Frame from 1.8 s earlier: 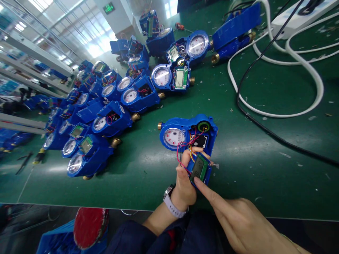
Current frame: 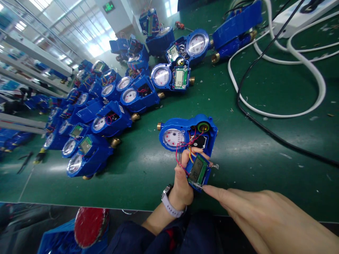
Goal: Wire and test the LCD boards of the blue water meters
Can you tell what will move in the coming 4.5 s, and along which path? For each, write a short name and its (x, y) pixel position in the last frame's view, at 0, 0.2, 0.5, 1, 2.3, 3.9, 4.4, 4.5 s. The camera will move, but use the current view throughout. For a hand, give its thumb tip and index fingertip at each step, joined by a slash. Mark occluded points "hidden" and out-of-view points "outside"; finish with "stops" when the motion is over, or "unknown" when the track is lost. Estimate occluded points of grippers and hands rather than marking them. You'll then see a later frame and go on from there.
dark-handled screwdriver: (208, 189) hidden hidden hidden hidden (266, 210) (256, 147) (254, 147)
left hand: (175, 166)/(201, 153) (175, 169)/(201, 154) (174, 169)/(200, 154) (174, 168)/(200, 153) (178, 169)/(202, 152) (177, 157)/(207, 149) (176, 150)/(209, 151) (176, 150)/(209, 151)

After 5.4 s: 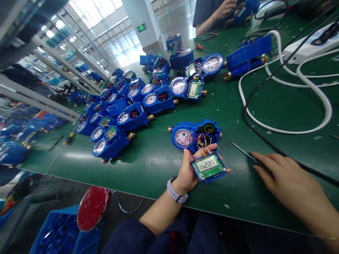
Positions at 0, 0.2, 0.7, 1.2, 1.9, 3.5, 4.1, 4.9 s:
blue water meter with open housing: (195, 136) (195, 136) (195, 136) (195, 136) (195, 136) (197, 137) (206, 141) (209, 146)
green LCD board in blue tray: (209, 167) (205, 167) (202, 166) (200, 164) (203, 166) (203, 124) (222, 130) (225, 135)
dark-handled screwdriver: (254, 159) (257, 156) (212, 173) (206, 173) (237, 156) (253, 181) stops
left hand: (188, 144)/(218, 147) (186, 144)/(219, 149) (184, 144)/(215, 149) (179, 147)/(212, 147) (184, 147)/(210, 145) (193, 115)/(192, 124) (192, 125)/(192, 123) (197, 131)/(202, 140)
right hand: (256, 165)/(253, 155) (260, 167)/(248, 152) (249, 195)/(212, 176) (237, 195)/(205, 175) (227, 176)/(230, 151) (211, 135)/(201, 113) (238, 138)/(215, 113) (246, 141)/(221, 120)

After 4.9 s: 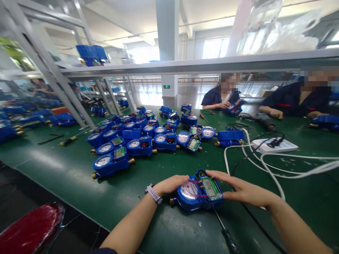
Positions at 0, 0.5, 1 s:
blue water meter with open housing: (198, 193) (208, 189) (242, 243)
green LCD board in blue tray: (211, 188) (214, 185) (252, 219)
left hand: (192, 177)/(194, 186) (197, 198)/(193, 180) (236, 245)/(214, 202)

